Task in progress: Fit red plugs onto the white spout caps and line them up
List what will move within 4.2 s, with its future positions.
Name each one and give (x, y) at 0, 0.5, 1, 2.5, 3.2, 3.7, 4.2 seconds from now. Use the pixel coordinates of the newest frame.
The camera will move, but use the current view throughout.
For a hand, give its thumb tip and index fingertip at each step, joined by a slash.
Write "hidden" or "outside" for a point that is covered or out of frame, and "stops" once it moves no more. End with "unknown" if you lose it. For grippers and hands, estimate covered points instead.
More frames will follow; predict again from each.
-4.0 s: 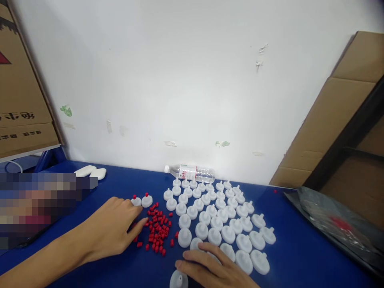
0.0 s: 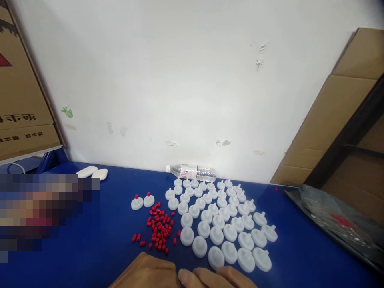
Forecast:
white spout cap: hidden (152, 218) (131, 218) stops
white spout cap: (200, 246) (200, 246) (200, 246) (202, 258) (198, 274) (197, 277) (197, 280)

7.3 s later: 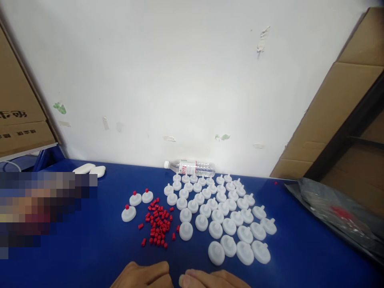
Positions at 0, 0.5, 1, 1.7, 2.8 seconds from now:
white spout cap: hidden hidden (157, 232) (137, 207) (138, 211)
white spout cap: (186, 230) (186, 230) (186, 230) (187, 229) (183, 251)

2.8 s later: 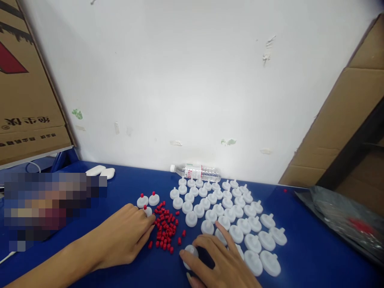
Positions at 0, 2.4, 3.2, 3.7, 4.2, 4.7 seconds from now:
white spout cap: (190, 255) hidden (192, 282) (145, 216) hidden hidden
white spout cap: (208, 228) (208, 228) (208, 228) (208, 228) (201, 243) (200, 252)

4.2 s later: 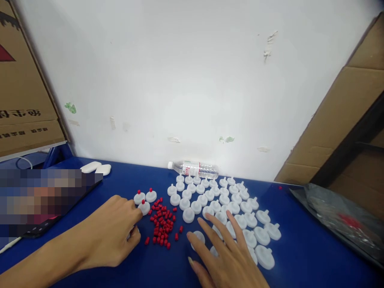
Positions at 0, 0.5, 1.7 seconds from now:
white spout cap: (198, 239) (197, 248) (191, 259)
left hand: (134, 222)/(128, 233) (153, 241)/(149, 245) (167, 254)/(190, 251)
right hand: (190, 255)/(188, 236) (200, 248)/(189, 244) (195, 259)/(192, 266)

